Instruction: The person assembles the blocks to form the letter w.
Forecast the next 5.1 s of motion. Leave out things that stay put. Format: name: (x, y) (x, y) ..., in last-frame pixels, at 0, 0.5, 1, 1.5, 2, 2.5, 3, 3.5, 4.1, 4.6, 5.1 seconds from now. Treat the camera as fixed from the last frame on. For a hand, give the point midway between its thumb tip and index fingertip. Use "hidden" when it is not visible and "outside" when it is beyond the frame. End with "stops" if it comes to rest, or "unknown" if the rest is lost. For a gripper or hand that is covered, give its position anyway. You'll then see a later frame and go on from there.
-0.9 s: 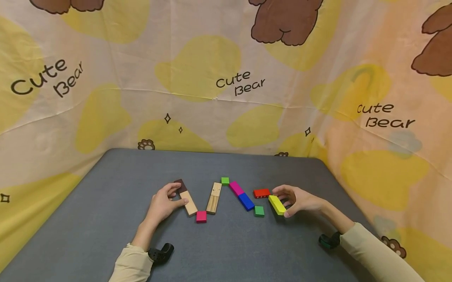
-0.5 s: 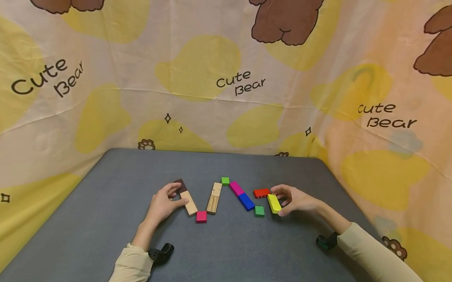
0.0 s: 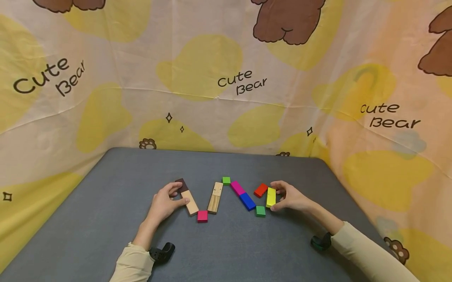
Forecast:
red rectangular block: (261, 190) (261, 190) (261, 190) (261, 190) (261, 190) (261, 190) (261, 190) (260, 190) (271, 177) (274, 181) (272, 182)
right hand: (269, 196) (267, 197) (266, 197) (266, 197) (270, 191) (265, 188) (260, 189) (258, 190) (271, 175) (274, 179) (273, 180)

